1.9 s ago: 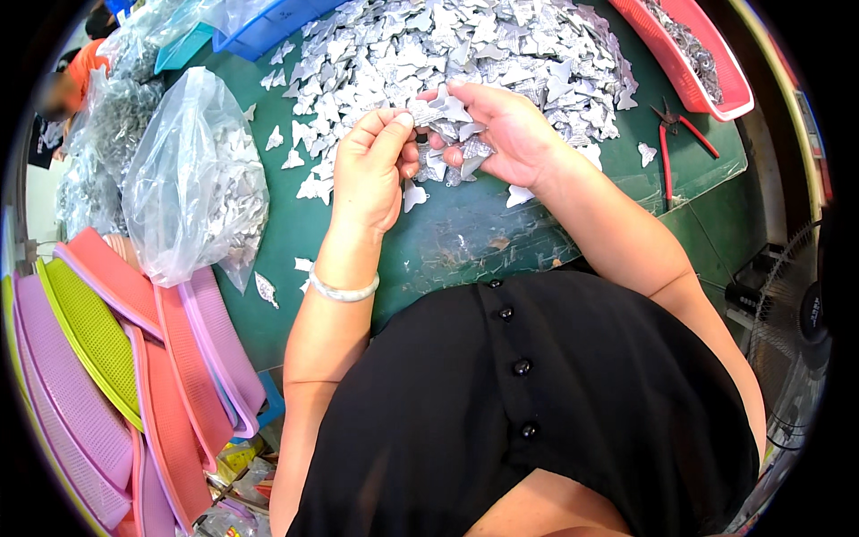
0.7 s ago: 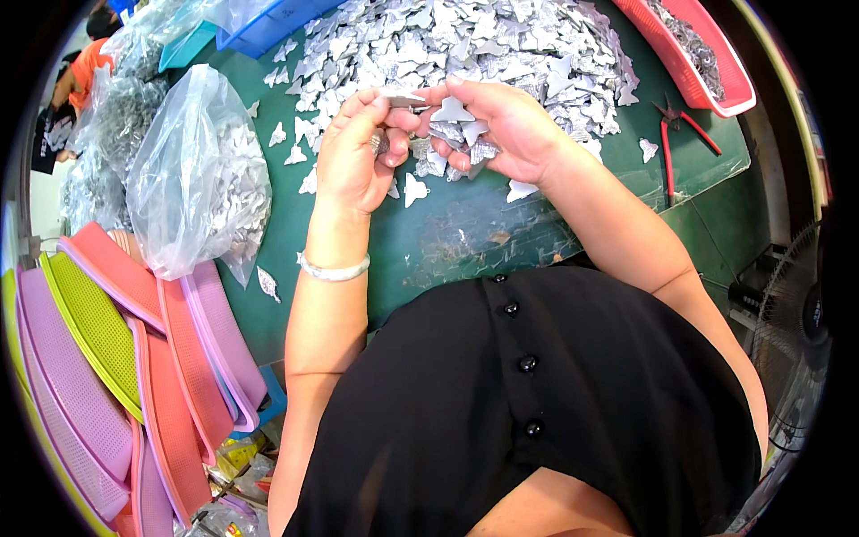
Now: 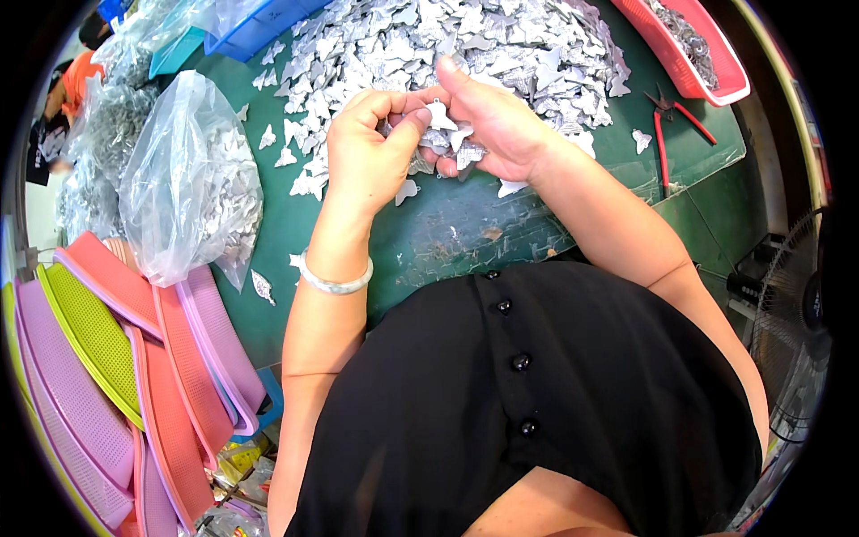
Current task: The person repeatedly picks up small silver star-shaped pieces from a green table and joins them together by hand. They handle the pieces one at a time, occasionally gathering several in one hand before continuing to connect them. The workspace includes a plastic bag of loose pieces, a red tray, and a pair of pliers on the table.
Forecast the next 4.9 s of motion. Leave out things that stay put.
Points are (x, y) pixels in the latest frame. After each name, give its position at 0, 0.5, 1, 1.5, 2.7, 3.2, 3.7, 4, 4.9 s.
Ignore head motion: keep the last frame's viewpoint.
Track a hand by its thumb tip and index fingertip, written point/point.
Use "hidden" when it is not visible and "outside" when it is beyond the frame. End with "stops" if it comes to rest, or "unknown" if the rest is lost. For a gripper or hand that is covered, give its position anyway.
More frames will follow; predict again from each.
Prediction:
bunch of silver star-shaped pieces: (451, 137) (451, 138) (451, 137) (456, 144) (462, 154) (458, 144) (461, 141) stops
bunch of silver star-shaped pieces: (385, 129) (387, 128) (366, 140) hidden hidden hidden (380, 158) (385, 148) (390, 153)
left hand: (422, 113)/(422, 111) (428, 115)/(425, 115) (361, 100)/(366, 94) (427, 124)/(427, 126) (438, 145)/(434, 133) (402, 120)/(410, 120) (398, 118)/(399, 117) (387, 116)/(391, 112) (420, 120)/(425, 129)
right hand: (444, 60)/(410, 107) (439, 67)/(401, 109) (441, 64)/(403, 99) (438, 66)/(401, 92) (443, 61)/(402, 99) (450, 52)/(405, 96) (427, 101)/(420, 108) (433, 80)/(413, 100) (441, 64)/(411, 98)

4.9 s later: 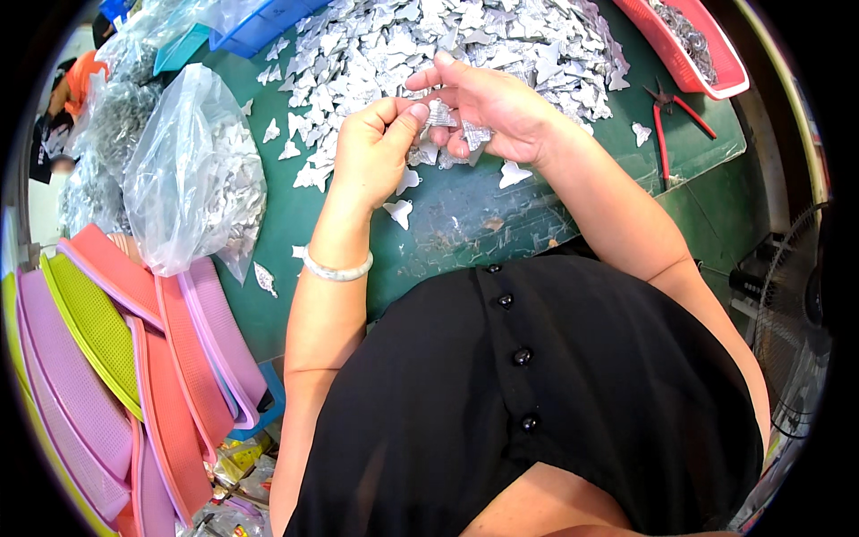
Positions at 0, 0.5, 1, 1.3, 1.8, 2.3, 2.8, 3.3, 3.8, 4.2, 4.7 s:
bunch of silver star-shaped pieces: (463, 128) (477, 108) (445, 106) hidden hidden hidden hidden hidden hidden hidden hidden
bunch of silver star-shaped pieces: (392, 145) (395, 148) (420, 168) (396, 174) (392, 166) (420, 173) (402, 181) (384, 188) (327, 240) (351, 235) (357, 240)
left hand: (422, 112)/(427, 122) (391, 115)/(403, 112) (428, 120)/(441, 129) (407, 122)/(418, 126) (386, 120)/(399, 126) (425, 130)/(434, 127) (407, 133)/(409, 122) (350, 148)/(391, 142) (312, 211)/(327, 196) (320, 205)/(357, 195) (333, 213)/(362, 198)
right hand: (441, 58)/(413, 91) (462, 20)/(420, 53) (433, 12)/(387, 42) (435, 85)/(423, 84) (429, 78)/(415, 100) (463, 12)/(398, 51) (442, 95)/(422, 96) (411, 141)/(391, 132) (414, 218)/(408, 199) (366, 184)/(365, 172) (410, 170)/(409, 161)

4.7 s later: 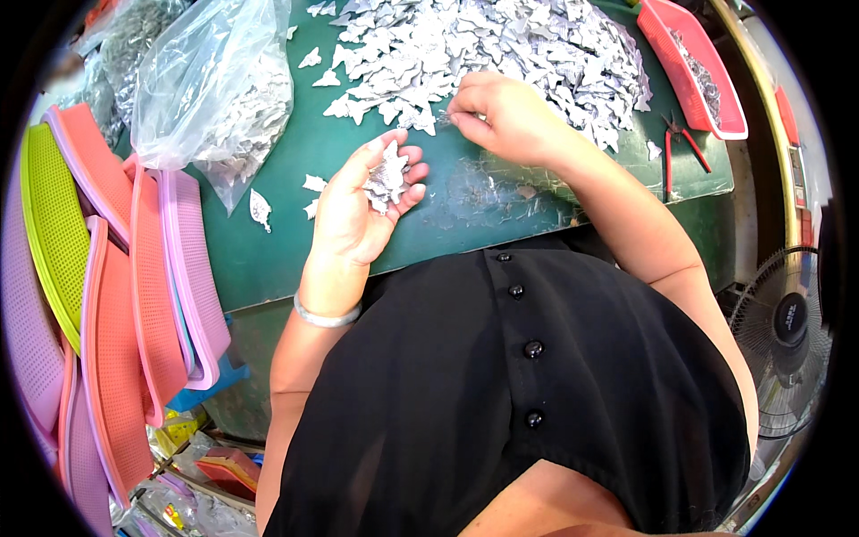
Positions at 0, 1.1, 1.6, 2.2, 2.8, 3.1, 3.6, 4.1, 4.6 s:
bunch of silver star-shaped pieces: (387, 179) (404, 183) (394, 178) (364, 168) (175, 82) hidden hidden hidden hidden
left hand: (372, 143)/(402, 138) (398, 154)/(410, 149) (368, 141)/(405, 147) (335, 129)/(373, 130) (171, 51)/(190, 50) (207, 51)/(198, 43) (386, 117)/(378, 101) (406, 120)/(392, 112) (405, 120)/(398, 109)
right hand: (458, 124)/(457, 117) (428, 108)/(425, 99) (435, 119)/(424, 100) (434, 107)/(426, 86) (437, 107)/(411, 95) (440, 105)/(408, 74) (433, 92)/(409, 79) (446, 104)/(438, 93) (441, 117)/(443, 111)

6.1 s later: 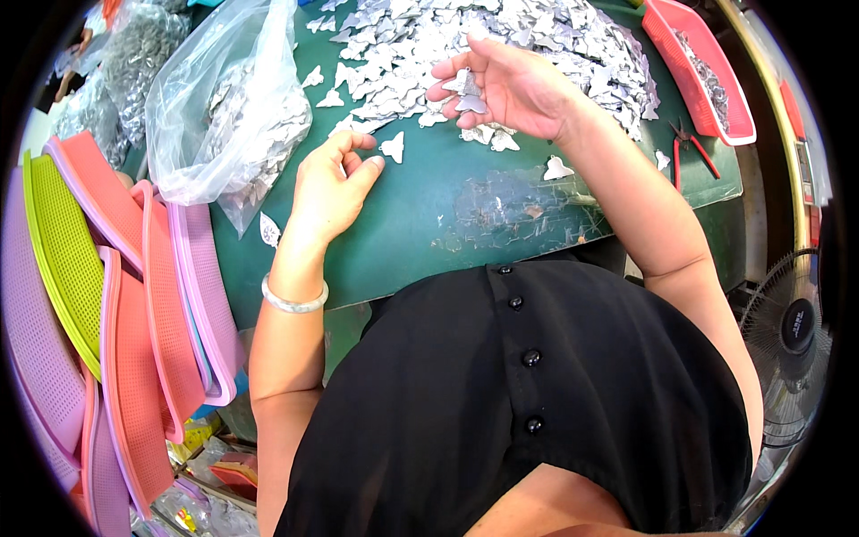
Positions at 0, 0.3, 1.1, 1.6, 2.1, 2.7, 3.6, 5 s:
small cluster of silver star-shaped pieces: (467, 93) (467, 96) (480, 122) (495, 136) (524, 139) (525, 149) (520, 162) (537, 159)
silver star-shaped piece: hidden hidden (398, 153) (410, 161) (472, 154) (470, 156) hidden (481, 165)
left hand: (375, 162)/(369, 149) (378, 161)/(373, 149) (383, 129)/(420, 99) (423, 140)/(442, 123) (459, 144)/(480, 113) (479, 150)/(478, 119) (488, 153)/(486, 156) (469, 177)/(487, 127)
right hand: (473, 36)/(439, 75) (474, 40)/(436, 76) (483, 104)/(450, 93) (492, 117)/(471, 113) (528, 122)/(503, 114) (528, 134)/(503, 122) (519, 149)/(506, 141) (538, 142)/(529, 141)

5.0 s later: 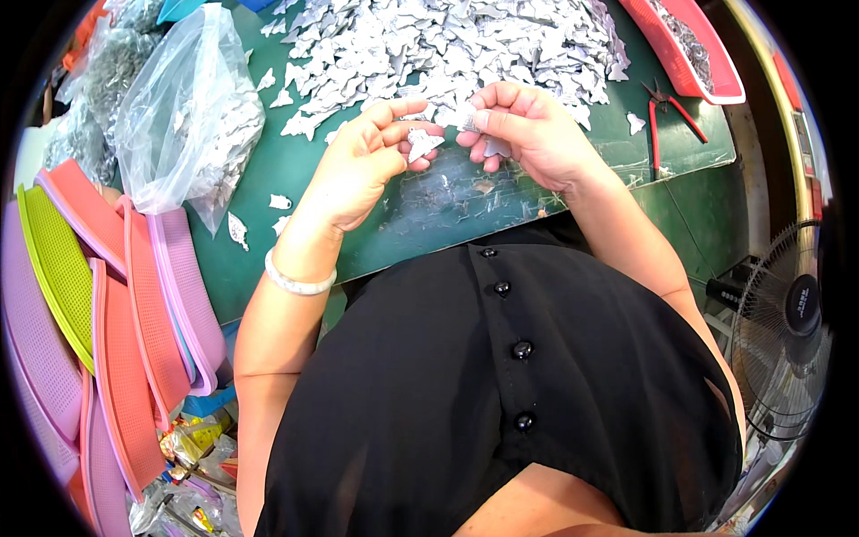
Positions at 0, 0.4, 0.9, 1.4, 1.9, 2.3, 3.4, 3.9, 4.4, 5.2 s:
small cluster of silver star-shaped pieces: (481, 132) (479, 129) (469, 122) (472, 107) (470, 110) (466, 112) (412, 158) hidden hidden hidden
silver star-shaped piece: (421, 145) (424, 146) (415, 162) (413, 163) (411, 164) (410, 165) (405, 155) hidden hidden hidden
left hand: (408, 158)/(427, 105) (409, 160)/(430, 108) (453, 162)/(443, 130) (431, 137)/(434, 137) (422, 141)/(429, 141) (416, 139)/(425, 140) (382, 117)/(417, 123) (187, 68)/(181, 55) (441, 111)/(436, 78) (421, 81)/(445, 79)
right hand: (478, 114)/(471, 114) (481, 104)/(470, 109) (480, 99)/(473, 101) (478, 97)/(469, 100) (479, 101)/(470, 106) (478, 102)/(471, 106) (481, 140)/(460, 125) (528, 103)/(528, 60) (516, 89)/(514, 73) (525, 73)/(503, 53)

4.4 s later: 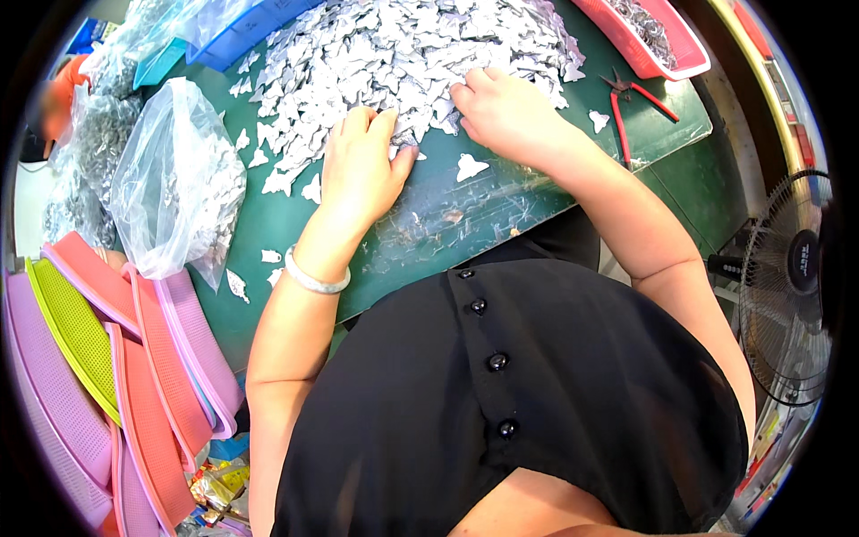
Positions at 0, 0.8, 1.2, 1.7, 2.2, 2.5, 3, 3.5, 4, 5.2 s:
small cluster of silver star-shaped pieces: hidden (398, 131) (400, 139) (409, 141) (395, 141) (402, 162) (416, 147) (405, 161) (379, 174) hidden
silver star-shaped piece: hidden (466, 101) (446, 117) (440, 134) (441, 122) (424, 128) (427, 124) (427, 122) hidden hidden
left hand: (404, 148)/(394, 117) (378, 125)/(400, 118) (384, 122)/(404, 122) (397, 132)/(400, 130) (371, 129)/(396, 123) (393, 134)/(411, 129) (408, 152)/(409, 127) (373, 139)/(402, 130) (358, 143)/(384, 140) (452, 152)/(453, 146)
right hand: (473, 111)/(469, 96) (475, 97)/(451, 81) (455, 110)/(433, 98) (453, 132)/(423, 111) (455, 118)/(427, 85) (443, 120)/(416, 88) (439, 118)/(423, 102) (456, 104)/(433, 95) (463, 107)/(431, 81) (490, 144)/(469, 123)

